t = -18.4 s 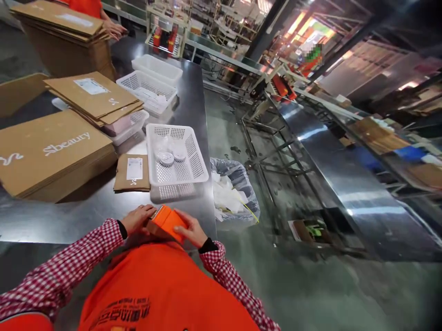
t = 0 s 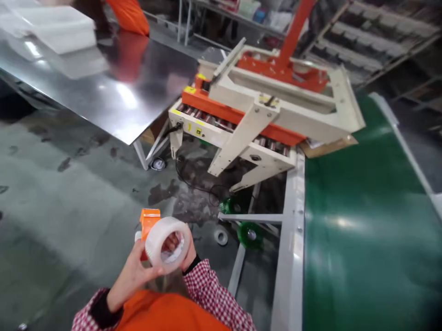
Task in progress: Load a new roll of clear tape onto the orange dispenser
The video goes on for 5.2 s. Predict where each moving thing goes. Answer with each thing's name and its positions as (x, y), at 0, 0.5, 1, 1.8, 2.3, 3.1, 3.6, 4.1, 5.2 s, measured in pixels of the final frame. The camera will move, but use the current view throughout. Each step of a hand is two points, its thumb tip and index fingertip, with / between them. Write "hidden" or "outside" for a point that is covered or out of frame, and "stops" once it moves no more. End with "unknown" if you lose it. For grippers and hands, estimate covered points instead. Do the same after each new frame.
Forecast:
orange tape dispenser: (149, 226) (14, 247) outside outside outside outside outside outside outside
roll of clear tape: (168, 246) (79, 235) outside outside outside outside outside hidden outside
left hand: (162, 265)/(156, 243) (11, 254)/(33, 241) outside outside outside outside outside unknown

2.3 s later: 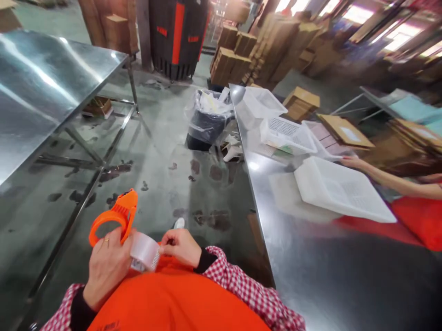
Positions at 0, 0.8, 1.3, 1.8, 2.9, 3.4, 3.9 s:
orange tape dispenser: (117, 219) (152, 130) (161, 91) (179, 67) (180, 44) (178, 53) (183, 50)
roll of clear tape: (143, 252) (175, 140) (169, 96) hidden (172, 46) (169, 45) (176, 42)
left hand: (126, 241)/(132, 230) (163, 139)/(164, 141) (162, 98)/(167, 100) unknown
right hand: (159, 252)/(162, 252) (183, 133)/(181, 130) (170, 82)/(168, 80) (184, 66)/(182, 72) (182, 46)/(181, 46) (178, 51)/(178, 56) (185, 49)/(183, 53)

